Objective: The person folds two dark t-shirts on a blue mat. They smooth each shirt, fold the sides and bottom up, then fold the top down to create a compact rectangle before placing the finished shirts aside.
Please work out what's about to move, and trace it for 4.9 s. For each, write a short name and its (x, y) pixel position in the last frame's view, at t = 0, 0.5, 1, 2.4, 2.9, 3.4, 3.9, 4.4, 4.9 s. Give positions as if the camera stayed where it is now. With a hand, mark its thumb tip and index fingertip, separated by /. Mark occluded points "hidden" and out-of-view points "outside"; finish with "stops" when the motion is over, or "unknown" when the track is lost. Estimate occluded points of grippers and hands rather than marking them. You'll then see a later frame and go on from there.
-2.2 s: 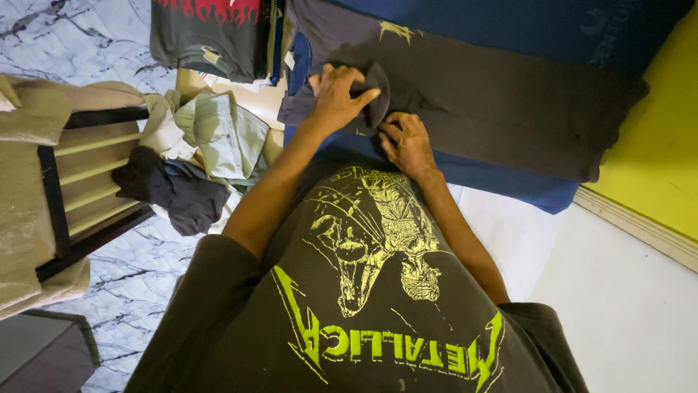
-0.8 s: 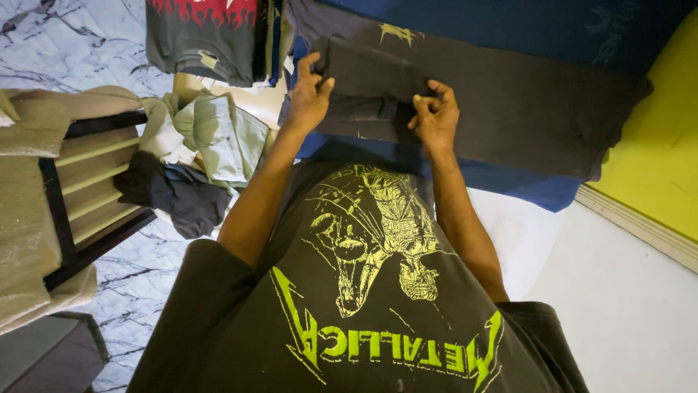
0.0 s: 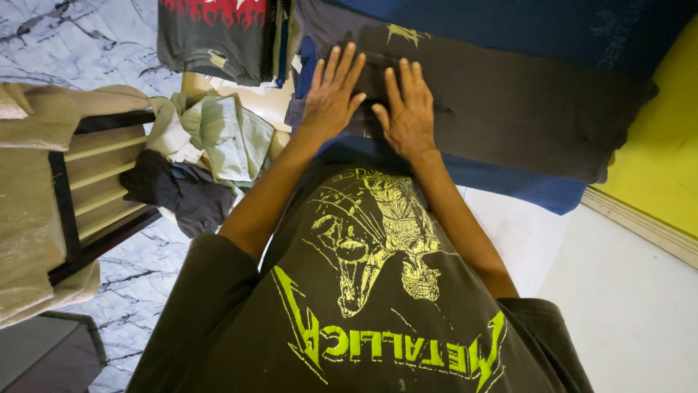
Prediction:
dark grey t-shirt with yellow logo: (467, 100) (469, 98) (463, 93) (448, 101) (438, 95) (426, 100) (422, 101) (409, 97) (416, 96)
left hand: (365, 95)/(360, 55) (293, 89)/(281, 75) (290, 102)/(288, 100) (353, 107)/(352, 74) (396, 111)/(399, 89) (411, 114)/(404, 64) (411, 120)/(410, 65) (449, 153)/(467, 119) (451, 153)/(464, 118)
right hand: (376, 109)/(391, 73) (368, 114)/(387, 74) (361, 114)/(386, 70) (362, 134)/(376, 81) (409, 140)/(423, 107) (494, 104)/(532, 77) (511, 125)/(532, 109) (542, 127)/(533, 133) (548, 126)/(554, 129)

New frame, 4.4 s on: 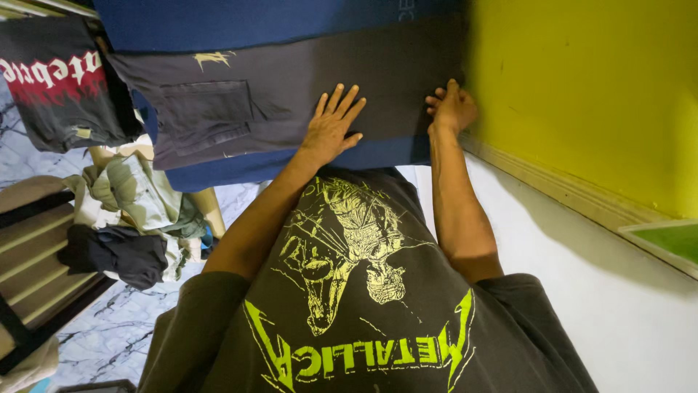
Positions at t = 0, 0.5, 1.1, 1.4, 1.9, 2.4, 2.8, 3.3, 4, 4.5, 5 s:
dark grey t-shirt with yellow logo: (303, 94) (304, 92) (303, 93) (302, 94) (297, 96) (290, 91) (293, 90) (290, 90) (285, 90) (289, 91) (271, 104)
left hand: (361, 137)/(364, 98) (364, 137)/(363, 98) (363, 150)/(362, 102) (363, 152)/(362, 103) (359, 150)/(355, 102) (416, 106)/(405, 77) (410, 102)/(407, 71) (406, 116)/(414, 68) (406, 131)/(413, 65) (409, 139)/(414, 70) (351, 73)/(364, 70)
right hand: (454, 79)/(450, 87) (450, 79)/(458, 80) (421, 43)/(441, 15) (418, 52)/(445, 19) (445, 82)/(458, 88) (440, 72)/(452, 63) (437, 92)/(461, 74) (429, 115)/(445, 115) (441, 78)/(436, 78) (431, 68)/(432, 77) (374, 89)/(375, 86)

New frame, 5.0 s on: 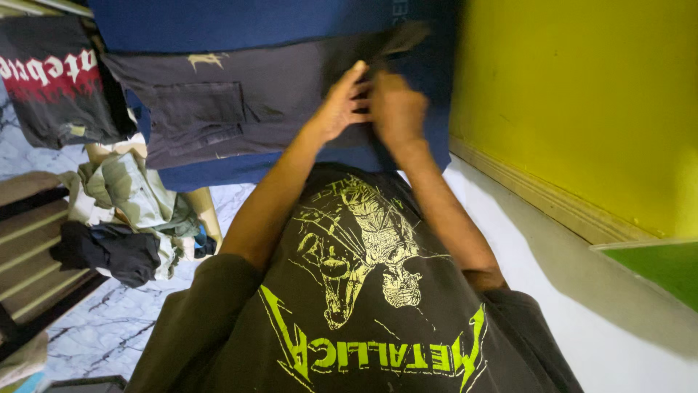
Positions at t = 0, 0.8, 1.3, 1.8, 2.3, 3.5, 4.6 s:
dark grey t-shirt with yellow logo: (275, 100) (260, 90) (266, 92) (270, 90) (280, 88) (287, 88) (289, 92)
left hand: (356, 75)/(368, 73) (331, 94)/(300, 72) (311, 102)/(288, 84) (331, 136)/(321, 136) (323, 120)/(327, 117) (342, 128)/(325, 122) (336, 128)/(322, 122)
right hand: (378, 91)/(380, 89) (361, 130)/(369, 95) (366, 135)/(372, 94) (372, 137)/(377, 95) (361, 134)/(353, 103) (340, 42)/(337, 32) (355, 88)/(361, 55)

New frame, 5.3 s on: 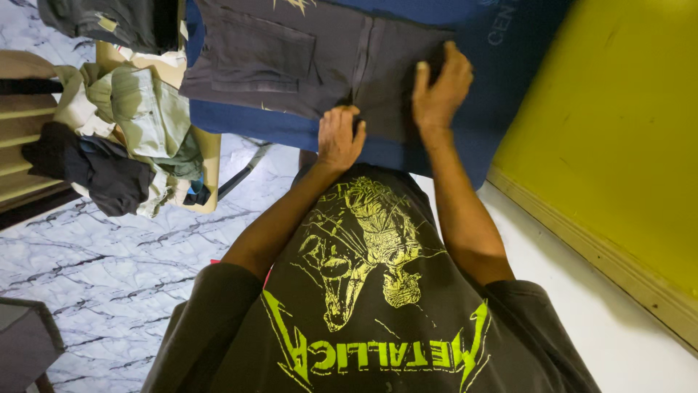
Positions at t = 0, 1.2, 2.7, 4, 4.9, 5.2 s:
dark grey t-shirt with yellow logo: (318, 61) (315, 61) (316, 70) outside (387, 47) (386, 47)
left hand: (362, 124)/(353, 109) (398, 151)/(381, 95) (277, 102)/(272, 109) (325, 77)/(322, 56) (338, 95)/(327, 97) (335, 98)/(332, 99)
right hand: (421, 64)/(450, 41) (432, 43)/(438, 54) (289, 7)/outside (480, 51)/(471, 26) (428, 104)/(434, 105) (438, 102)/(437, 105)

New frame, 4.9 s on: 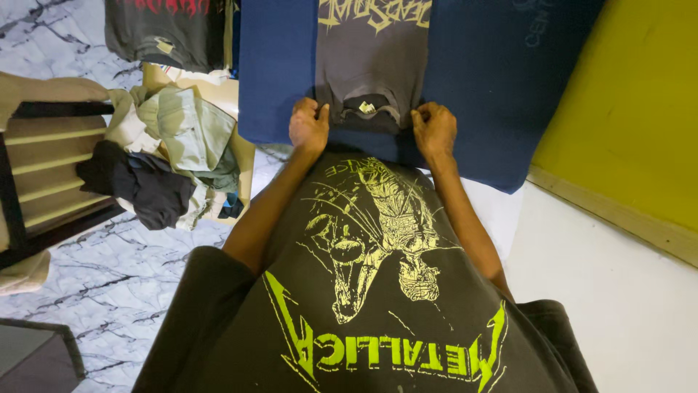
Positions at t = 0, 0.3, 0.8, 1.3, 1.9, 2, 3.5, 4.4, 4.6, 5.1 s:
left hand: (327, 104)/(316, 107) (324, 108)/(322, 109) (320, 117)/(318, 118) (331, 85)/(315, 73) (323, 83)/(311, 73) (328, 90)/(310, 79) (351, 125)/(349, 113) (359, 117)/(353, 115) (356, 117)/(347, 106) (335, 114)/(319, 111)
right hand: (414, 110)/(421, 111) (424, 108)/(424, 112) (412, 123)/(411, 130) (423, 71)/(436, 64) (421, 68)/(430, 69) (421, 79)/(430, 83) (403, 119)/(403, 106) (391, 123)/(399, 116) (395, 122)/(407, 110) (421, 120)/(424, 123)

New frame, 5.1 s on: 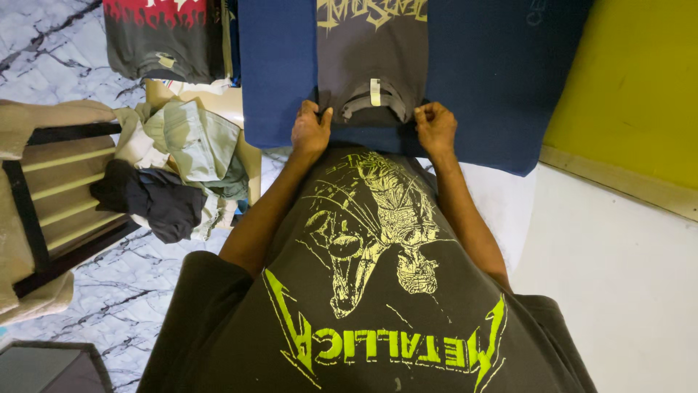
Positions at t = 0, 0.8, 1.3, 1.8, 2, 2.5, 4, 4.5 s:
dark grey t-shirt with yellow logo: (372, 52) (378, 55) (381, 78) (391, 63) (395, 61) (364, 42) outside outside
left hand: (330, 110)/(315, 108) (346, 104)/(328, 100) (344, 110)/(331, 110) (347, 76)/(339, 71) (350, 74)/(342, 67) (321, 69)/(314, 65) outside outside
right hand: (418, 108)/(421, 112) (413, 101)/(425, 100) (422, 109)/(421, 113) (423, 83)/(434, 76) (427, 79)/(436, 68) (407, 48)/(411, 32) outside outside

